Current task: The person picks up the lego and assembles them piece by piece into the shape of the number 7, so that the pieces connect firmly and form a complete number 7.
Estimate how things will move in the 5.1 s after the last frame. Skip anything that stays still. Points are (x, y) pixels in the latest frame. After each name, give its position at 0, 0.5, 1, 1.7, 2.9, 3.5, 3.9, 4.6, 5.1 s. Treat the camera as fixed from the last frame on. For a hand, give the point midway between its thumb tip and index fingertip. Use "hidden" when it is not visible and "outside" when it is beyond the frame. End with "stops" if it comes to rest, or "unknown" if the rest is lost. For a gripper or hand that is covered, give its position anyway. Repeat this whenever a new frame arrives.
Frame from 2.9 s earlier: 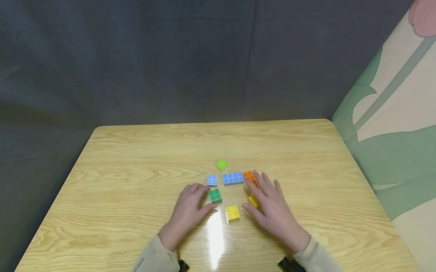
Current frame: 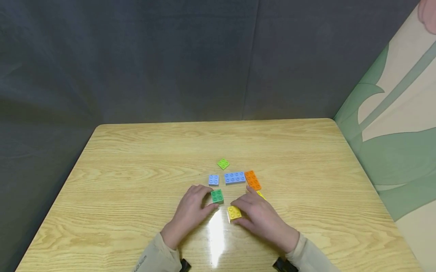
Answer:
yellow square brick: (234, 212) (235, 211) (233, 204) (228, 193) (219, 195) stops
right hand: (236, 215) (237, 213) (235, 206) (230, 194) (221, 196) stops

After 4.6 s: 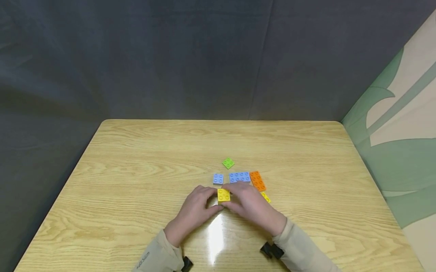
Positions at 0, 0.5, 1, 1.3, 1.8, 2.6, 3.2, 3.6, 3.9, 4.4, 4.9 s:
right hand: (225, 196) (226, 196) (226, 196) (226, 196) (228, 196) (247, 193) (260, 195) (264, 199) stops

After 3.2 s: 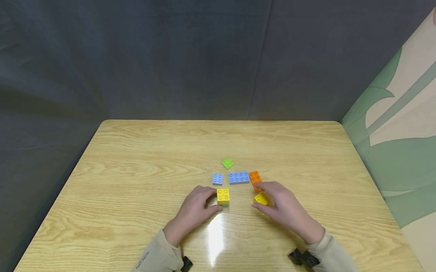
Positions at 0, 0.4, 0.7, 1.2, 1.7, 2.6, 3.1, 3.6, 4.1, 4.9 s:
tall yellow square brick: (262, 199) (262, 200) (262, 200) (261, 201) (259, 201) (255, 198) (252, 196) (246, 192) (241, 190) (234, 189)
right hand: (259, 195) (263, 199) (264, 200) (264, 201) (263, 200) (258, 197) (255, 195) (250, 191) (244, 190) (236, 190)

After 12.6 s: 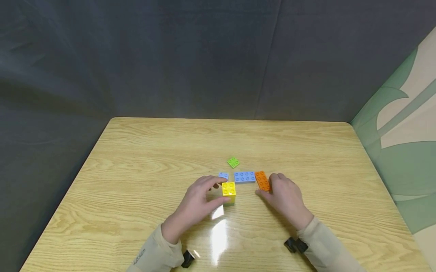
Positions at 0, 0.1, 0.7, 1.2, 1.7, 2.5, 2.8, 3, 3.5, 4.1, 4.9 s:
orange rectangular brick: (263, 181) (263, 181) (263, 180) (268, 178) (261, 175) (239, 184) (233, 187) (230, 187) (227, 187) (224, 187) (223, 188)
right hand: (269, 190) (269, 190) (273, 190) (279, 186) (274, 181) (250, 186) (244, 187) (242, 187) (237, 188) (236, 188) (234, 191)

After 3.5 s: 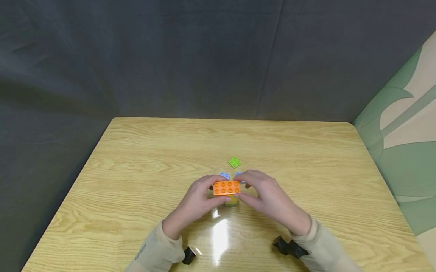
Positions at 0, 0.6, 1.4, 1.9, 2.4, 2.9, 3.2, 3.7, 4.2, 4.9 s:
left hand: (235, 191) (236, 191) (236, 192) (236, 192) (236, 192) (236, 192) (236, 192) (237, 192) (236, 192) (230, 169)

